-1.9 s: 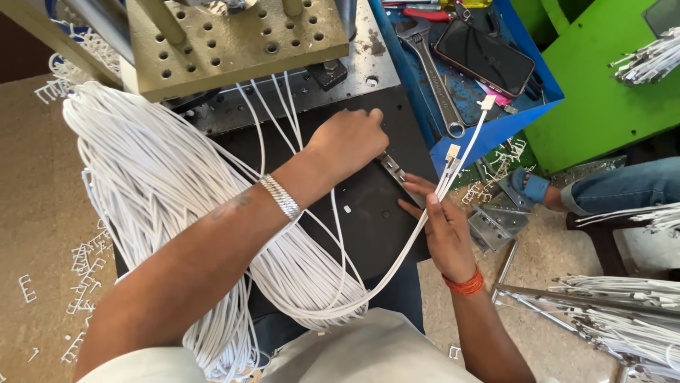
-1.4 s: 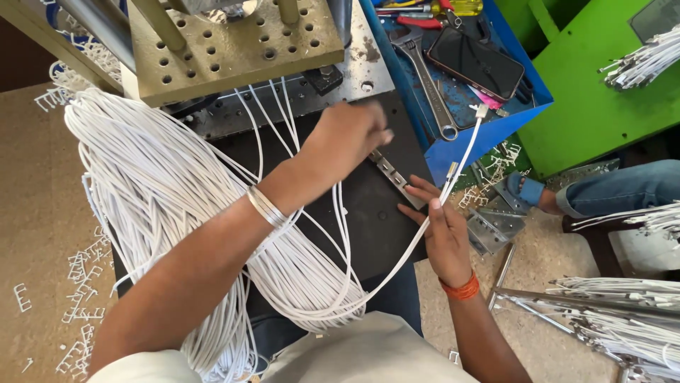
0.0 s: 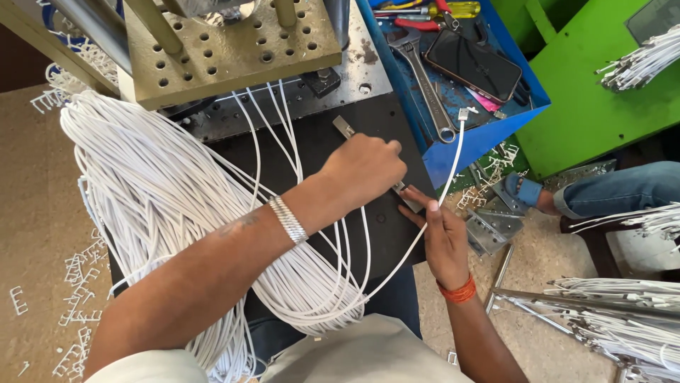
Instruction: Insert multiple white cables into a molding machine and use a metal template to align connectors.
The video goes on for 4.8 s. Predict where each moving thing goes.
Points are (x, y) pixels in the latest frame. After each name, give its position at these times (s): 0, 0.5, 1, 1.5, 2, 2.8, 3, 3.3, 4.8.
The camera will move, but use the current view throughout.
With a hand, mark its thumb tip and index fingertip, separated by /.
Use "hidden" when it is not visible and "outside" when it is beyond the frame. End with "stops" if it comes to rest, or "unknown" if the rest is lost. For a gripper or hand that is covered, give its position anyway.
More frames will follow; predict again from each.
slotted metal template bar: (380, 166) (382, 166) (381, 166) (382, 167) (389, 174) (382, 167) (381, 166) (390, 177) (390, 176)
bunch of four white cables: (276, 138) (276, 138) (276, 138) (276, 138) (276, 138) (276, 138) (276, 138) (276, 138) (304, 159)
left hand: (381, 174)/(380, 173) (442, 142)/(458, 123) (398, 187)/(392, 182) (400, 178)/(399, 173) (435, 135)/(446, 122) (396, 188)/(391, 186) (405, 205)/(398, 192) (388, 162)/(364, 149) (284, 113)/(298, 115)
right hand: (436, 204)/(409, 194) (407, 221)/(395, 201) (421, 208)/(401, 202) (417, 210)/(401, 205) (416, 209)/(401, 204) (413, 211)/(402, 205) (412, 212)/(401, 206) (410, 214)/(405, 198) (406, 214)/(410, 194)

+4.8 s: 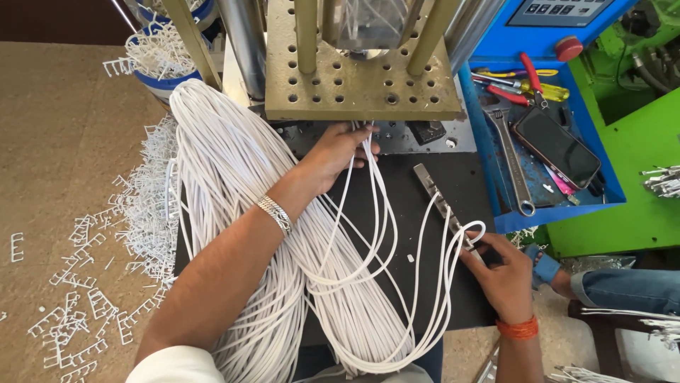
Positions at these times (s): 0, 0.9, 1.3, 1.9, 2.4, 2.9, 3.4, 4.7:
slotted metal template bar: hidden hidden hidden hidden hidden (342, 72) (341, 81) (452, 191)
bunch of four white cables: (370, 176) (367, 170) (358, 169) (359, 163) (357, 160) (359, 164) (357, 166) (235, 277)
left hand: (366, 128)/(376, 132) (367, 135)/(381, 141) (359, 130)/(372, 138) (361, 137)/(373, 145) (361, 139)/(372, 146) (362, 141)/(371, 150) (362, 144)/(369, 156) outside
right hand: (462, 253)/(470, 233) (468, 253)/(462, 224) (488, 163)/(481, 152) (392, 89)/(385, 70) (357, 70)/(354, 60) (387, 117)/(390, 115) (377, 91)/(368, 75) (480, 248)/(483, 233)

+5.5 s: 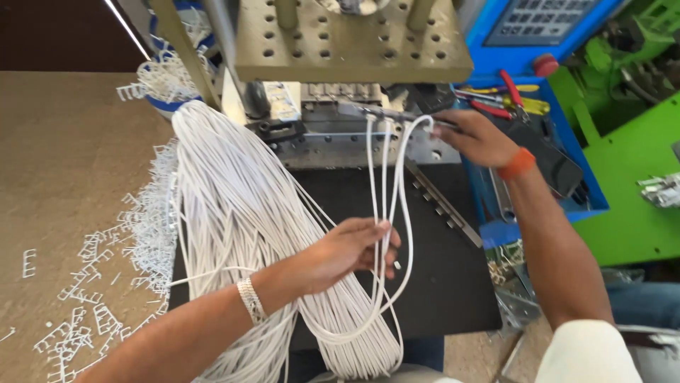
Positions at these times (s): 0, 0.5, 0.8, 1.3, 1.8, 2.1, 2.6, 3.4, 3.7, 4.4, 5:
slotted metal template bar: (391, 114) (333, 91) (338, 89) (336, 93) (338, 93) (336, 94) (334, 95) (334, 89) (334, 87) (329, 86) (328, 82)
bunch of four white cables: (386, 213) (355, 170) (362, 174) (360, 175) (358, 175) (359, 177) (358, 176) (357, 175) (354, 171) (353, 178) (349, 169)
left hand: (386, 222)/(397, 249) (353, 154)/(355, 175) (325, 112)/(310, 100) (332, 111)/(321, 89) (329, 118)/(325, 95) (320, 109)/(312, 91) (314, 109)/(311, 92) (314, 109)/(317, 89) (316, 109)/(322, 91) (363, 113)/(350, 98) (322, 58)/(324, 58)
right hand: (438, 133)/(429, 123) (371, 79)/(360, 66) (362, 92)/(362, 83) (344, 93)/(353, 86) (353, 87)/(347, 77) (367, 85)/(366, 75) (366, 88)/(367, 77) (355, 88)/(355, 83) (389, 141)/(384, 126) (415, 269)/(413, 254) (420, 258)/(417, 246)

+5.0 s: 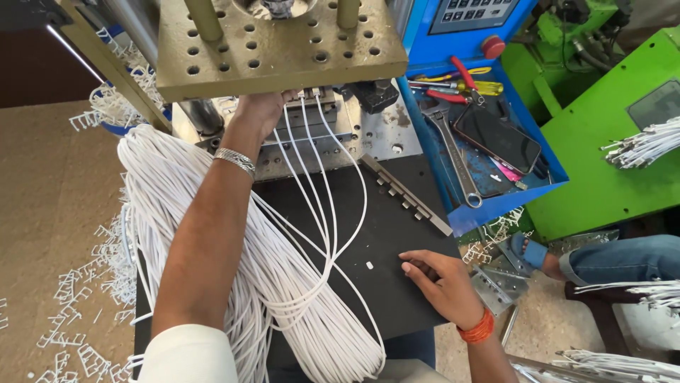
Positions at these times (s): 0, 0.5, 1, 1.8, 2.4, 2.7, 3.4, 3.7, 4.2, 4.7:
slotted metal template bar: (406, 196) (406, 196) (406, 196) (406, 196) (402, 199) (402, 217) (409, 209) (409, 209) (409, 209) (418, 205)
bunch of four white cables: hidden hidden hidden hidden (301, 363) (299, 371) (424, 325) (442, 263) (426, 306) (434, 303)
left hand: (289, 70)/(292, 70) (276, 76)/(271, 75) (137, 217)/(126, 205) (271, 356)/(262, 339) (311, 382)/(301, 372) (305, 380)/outside (425, 372)/(417, 351) (436, 273)/(438, 271) (413, 233)/(428, 226) (431, 162)/(453, 147)
right hand: (407, 267)/(403, 255) (409, 264)/(406, 255) (410, 275)/(408, 264) (431, 326)/(416, 279) (429, 232)/(430, 209) (432, 254)/(430, 237) (454, 329)/(448, 310) (481, 276)/(490, 261) (518, 244)/(496, 240) (461, 241)/(436, 249)

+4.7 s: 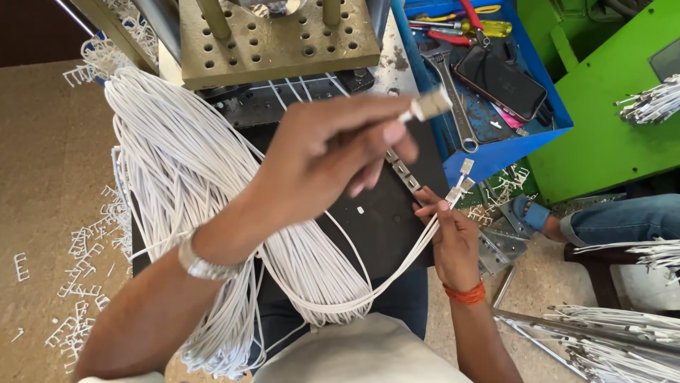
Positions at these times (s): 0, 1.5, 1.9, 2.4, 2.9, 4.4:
bunch of four white cables: (407, 261) (408, 244) (412, 252) (409, 252) (388, 229) (372, 240)
left hand: (390, 124)/(416, 110) (439, 181)/(439, 181) (381, 152)/(381, 152) (383, 156)/(379, 156) (441, 156)/(443, 147) (412, 160)/(431, 126)
right hand: (443, 205)/(420, 213) (440, 207)/(420, 203) (453, 205)/(424, 206) (448, 205)/(419, 203) (447, 207)/(421, 198) (447, 204)/(418, 207)

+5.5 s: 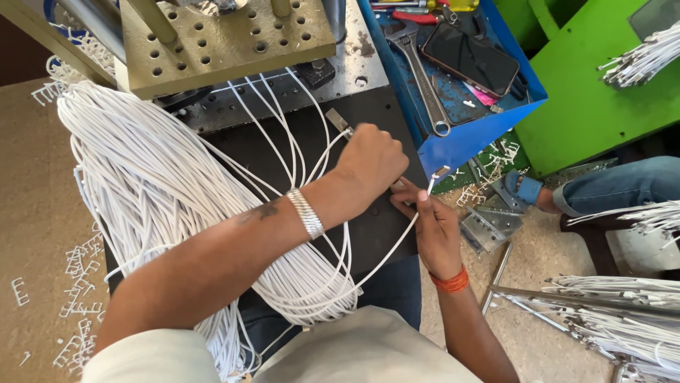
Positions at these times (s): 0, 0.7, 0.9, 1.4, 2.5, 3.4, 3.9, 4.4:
slotted metal template bar: (374, 160) (372, 159) (368, 157) (368, 159) (374, 177) stops
bunch of four white cables: (287, 126) (287, 126) (287, 126) (287, 126) (287, 126) (266, 150) (224, 157) (221, 157)
left hand: (390, 170)/(387, 170) (379, 165)/(381, 162) (385, 187)/(381, 185) (389, 185)/(385, 180) (272, 117)/(256, 128) (287, 89)/(296, 91) (283, 111)/(291, 114) (289, 119)/(292, 120)

